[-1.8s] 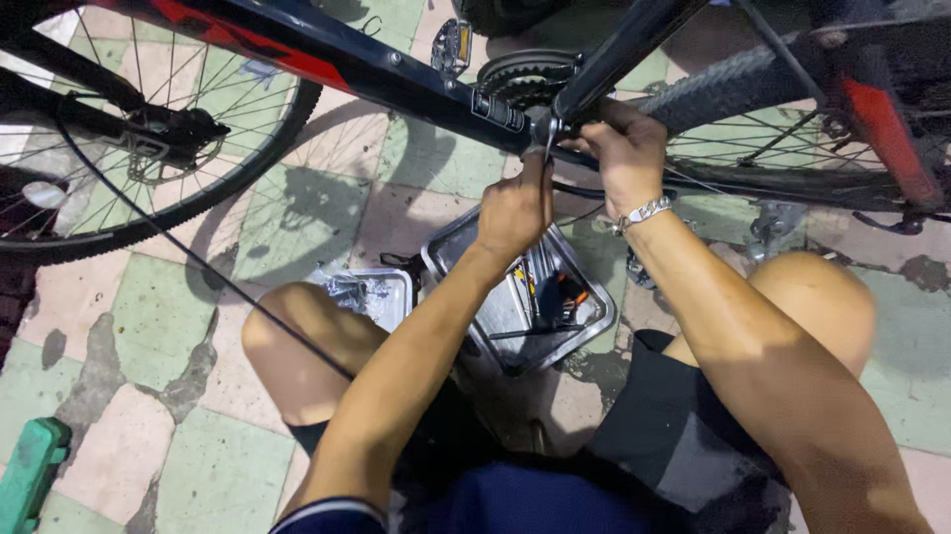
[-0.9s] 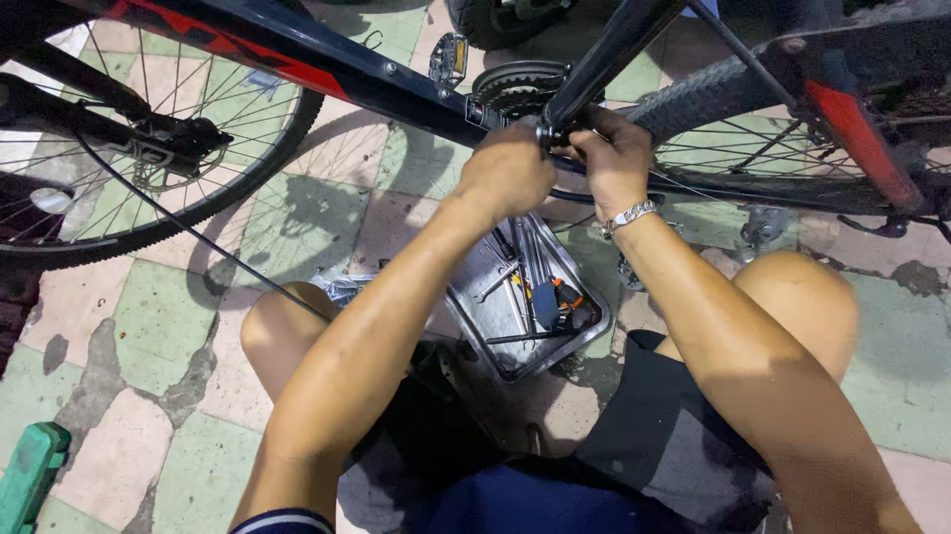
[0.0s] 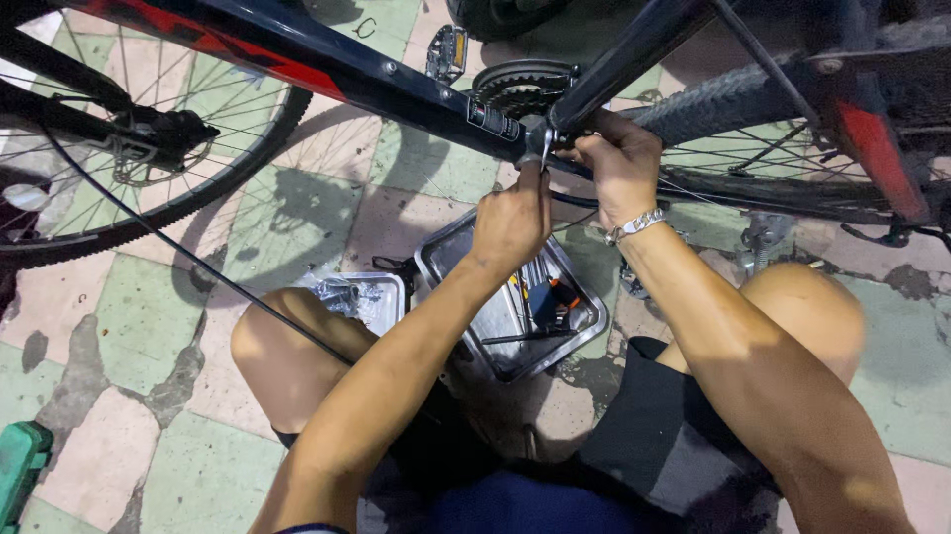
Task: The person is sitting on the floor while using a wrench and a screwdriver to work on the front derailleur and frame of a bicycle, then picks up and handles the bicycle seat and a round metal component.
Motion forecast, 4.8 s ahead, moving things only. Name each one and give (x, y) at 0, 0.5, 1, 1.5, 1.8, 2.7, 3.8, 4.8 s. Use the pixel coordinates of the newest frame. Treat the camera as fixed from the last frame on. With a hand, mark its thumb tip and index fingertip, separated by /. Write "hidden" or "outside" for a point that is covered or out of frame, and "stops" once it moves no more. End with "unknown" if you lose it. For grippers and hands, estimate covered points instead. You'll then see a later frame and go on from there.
orange and black screwdriver: (553, 282) (553, 282) (553, 282) (554, 307) (563, 294) (532, 312) hidden (552, 81)
long black cable housing: (178, 249) (178, 249) (178, 249) (178, 249) (178, 249) (178, 249) outside (207, 213)
left hand: (547, 180)/(536, 171) (541, 185)/(533, 164) (521, 202)/(513, 183) (504, 340)/(495, 337) (505, 327)/(494, 329) (498, 235)/(497, 259) outside (456, 130)/(465, 137)
right hand: (582, 138)/(573, 122) (577, 142)/(569, 131) (551, 204)/(543, 186) (567, 336)/(568, 327) (567, 304)/(572, 293) (523, 336)/(535, 305) unknown

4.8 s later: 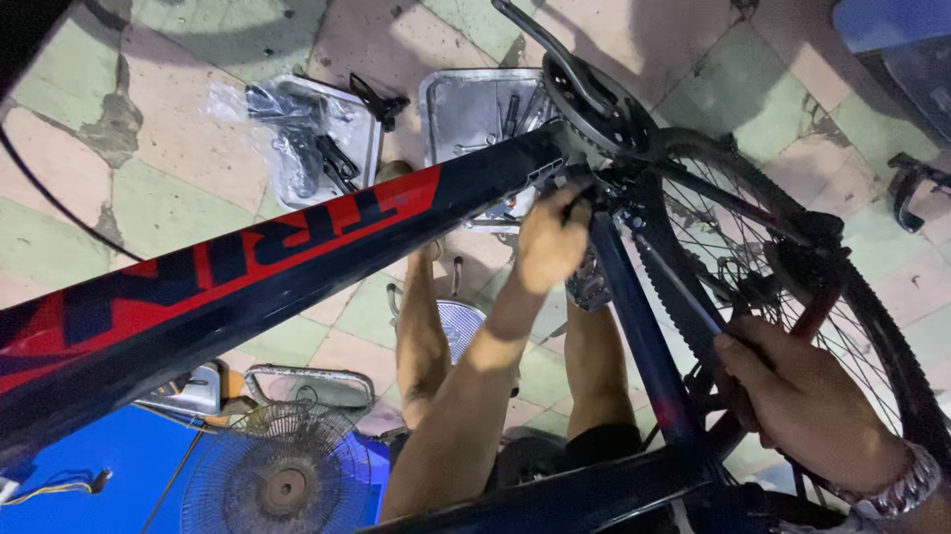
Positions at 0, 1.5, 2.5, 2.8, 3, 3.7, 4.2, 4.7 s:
orange and black screwdriver: (710, 319) (715, 306) (734, 316) (751, 317) (754, 306) (744, 289) (777, 304) (794, 296)
left hand: (580, 197)/(581, 181) (595, 199)/(608, 190) (690, 212)/(643, 169) (699, 208)/(629, 142) (691, 204)/(631, 145) (668, 180)/(640, 131) (617, 138)/(642, 132) (635, 128)/(654, 124)
right hand: (719, 342)/(724, 368) (729, 333)/(743, 359) (741, 329)/(748, 340) (758, 325)/(760, 336) (761, 322)/(772, 332) (751, 303)/(769, 302) (780, 318)/(795, 328) (792, 312)/(818, 328)

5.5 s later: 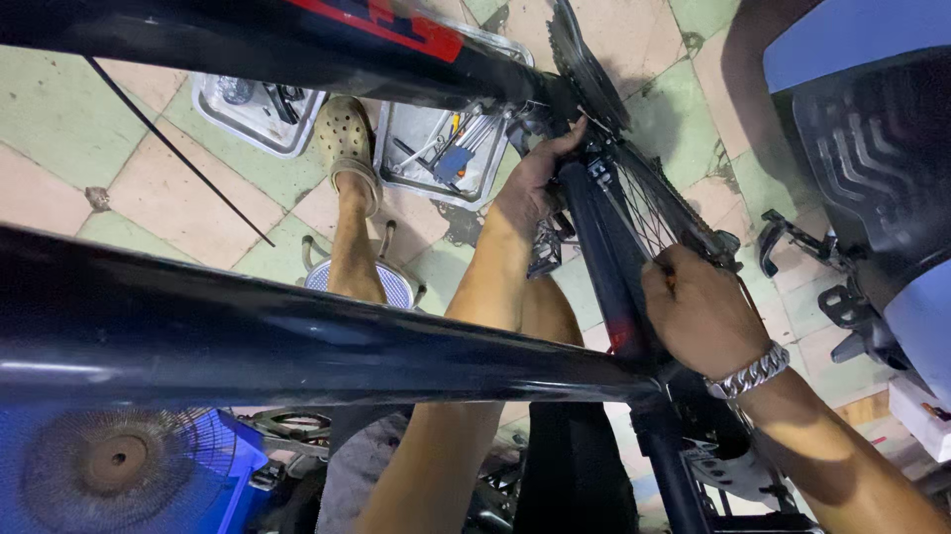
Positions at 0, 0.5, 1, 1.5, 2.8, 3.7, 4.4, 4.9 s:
orange and black screwdriver: (652, 258) (653, 257) (654, 251) (656, 267) (626, 261) (621, 253) (595, 233) (593, 220)
left hand: (583, 122)/(597, 130) (583, 127)/(596, 131) (580, 131)/(596, 139) (578, 130)/(590, 142) (561, 132)/(575, 140) (549, 132)/(563, 132) (538, 107)/(557, 133) (538, 106)/(544, 124)
right hand: (649, 267)/(660, 276) (649, 261)/(661, 267) (672, 281)/(674, 256) (653, 271)/(680, 272) (635, 248)/(635, 294) (605, 253)/(629, 264) (575, 259)/(611, 251) (575, 236)/(601, 225)

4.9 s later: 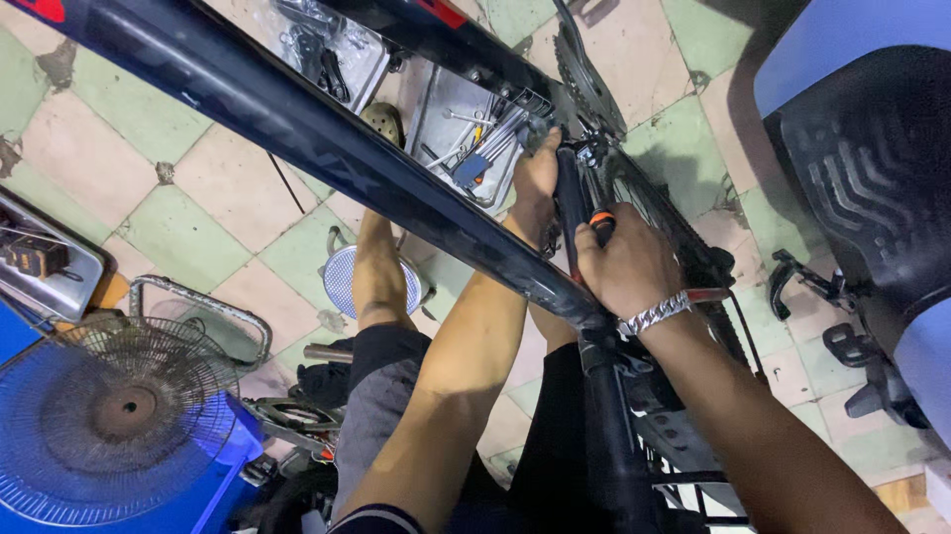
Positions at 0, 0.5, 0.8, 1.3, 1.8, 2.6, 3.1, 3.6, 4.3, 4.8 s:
right hand: (582, 227)/(608, 219) (587, 213)/(607, 219) (587, 216)/(606, 212) (595, 210)/(608, 230) (593, 230)/(612, 225) (598, 210)/(605, 209) (594, 227)/(611, 223) (601, 200)/(597, 219) (592, 222)/(604, 224) (598, 206)/(587, 212)

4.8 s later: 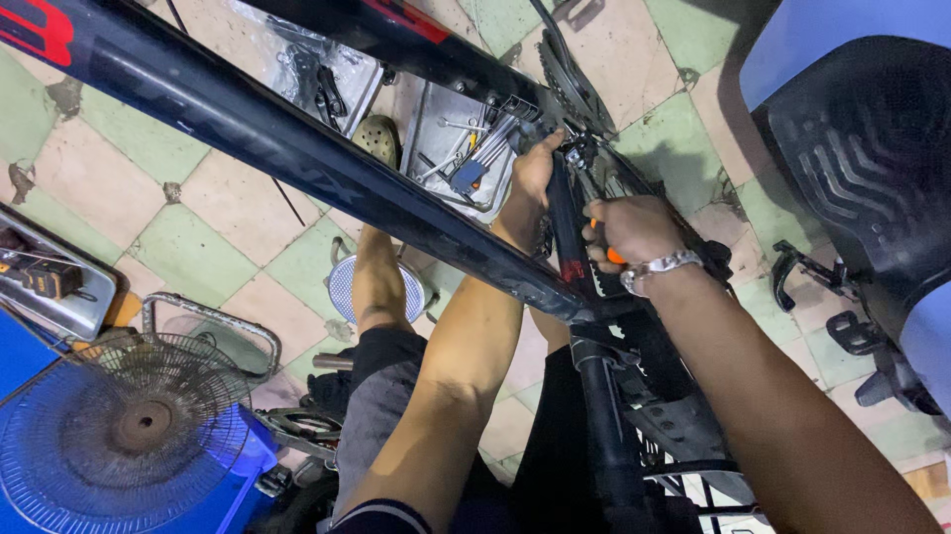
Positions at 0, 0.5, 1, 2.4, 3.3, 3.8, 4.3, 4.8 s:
orange and black screwdriver: (597, 214) (591, 207) (592, 208) (593, 191) outside outside outside outside
black and red bicycle: (446, 234) (446, 234) (446, 234) (446, 234) (446, 234) outside outside outside
left hand: (560, 130)/(561, 142) (562, 130)/(559, 144) (561, 132)/(559, 142) (558, 129)/(556, 148) (461, 513)/(446, 475) outside outside outside
right hand: (594, 207)/(584, 214) (586, 217)/(592, 223) (588, 224)/(598, 226) (584, 242)/(600, 229) outside outside outside outside

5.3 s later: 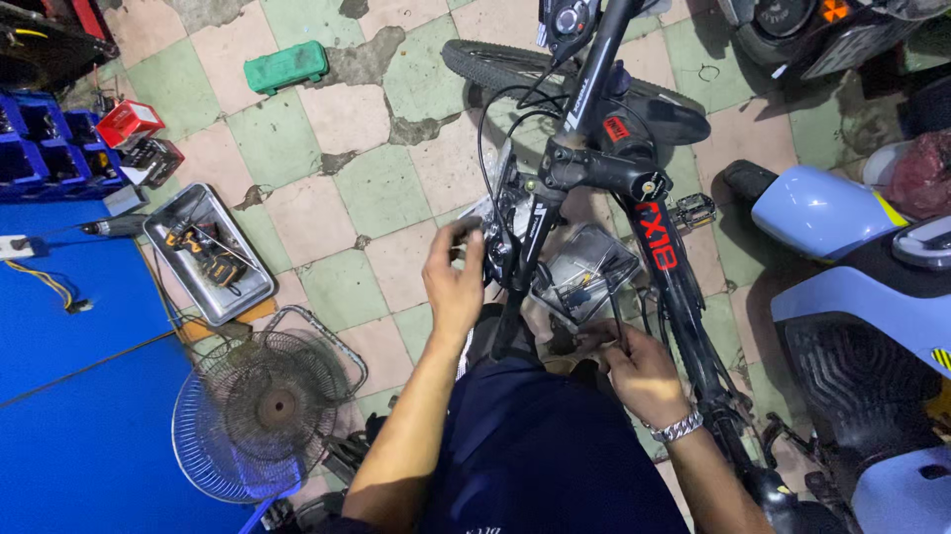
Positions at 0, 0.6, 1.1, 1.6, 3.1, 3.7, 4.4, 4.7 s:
orange and black screwdriver: (623, 340) (611, 331) (609, 331) (603, 318) (575, 312) (549, 300) (573, 290) (570, 257)
steel tool tray: (584, 276) (584, 276) (584, 276) (584, 276) (584, 276) (584, 276) (584, 276) (587, 248)
black and red bicycle: (666, 273) (669, 279) (607, 235) stops
long black cable housing: (483, 156) (487, 146) (502, 100) (487, 101) (522, 222) (507, 186) stops
left hand: (480, 234)/(472, 221) (483, 194)/(485, 183) (479, 122)/(478, 94) (455, 108)/(474, 101) (552, 205)/(554, 212) (603, 264)/(608, 260) (577, 233)/(572, 228) (564, 238)/(562, 234)
right hand: (610, 348)/(591, 330) (599, 344)/(580, 324) (598, 340)/(578, 325) (600, 325)/(583, 308) (588, 310)/(591, 306) (554, 309)/(554, 305) (577, 292)/(580, 290) (594, 269)/(602, 268)

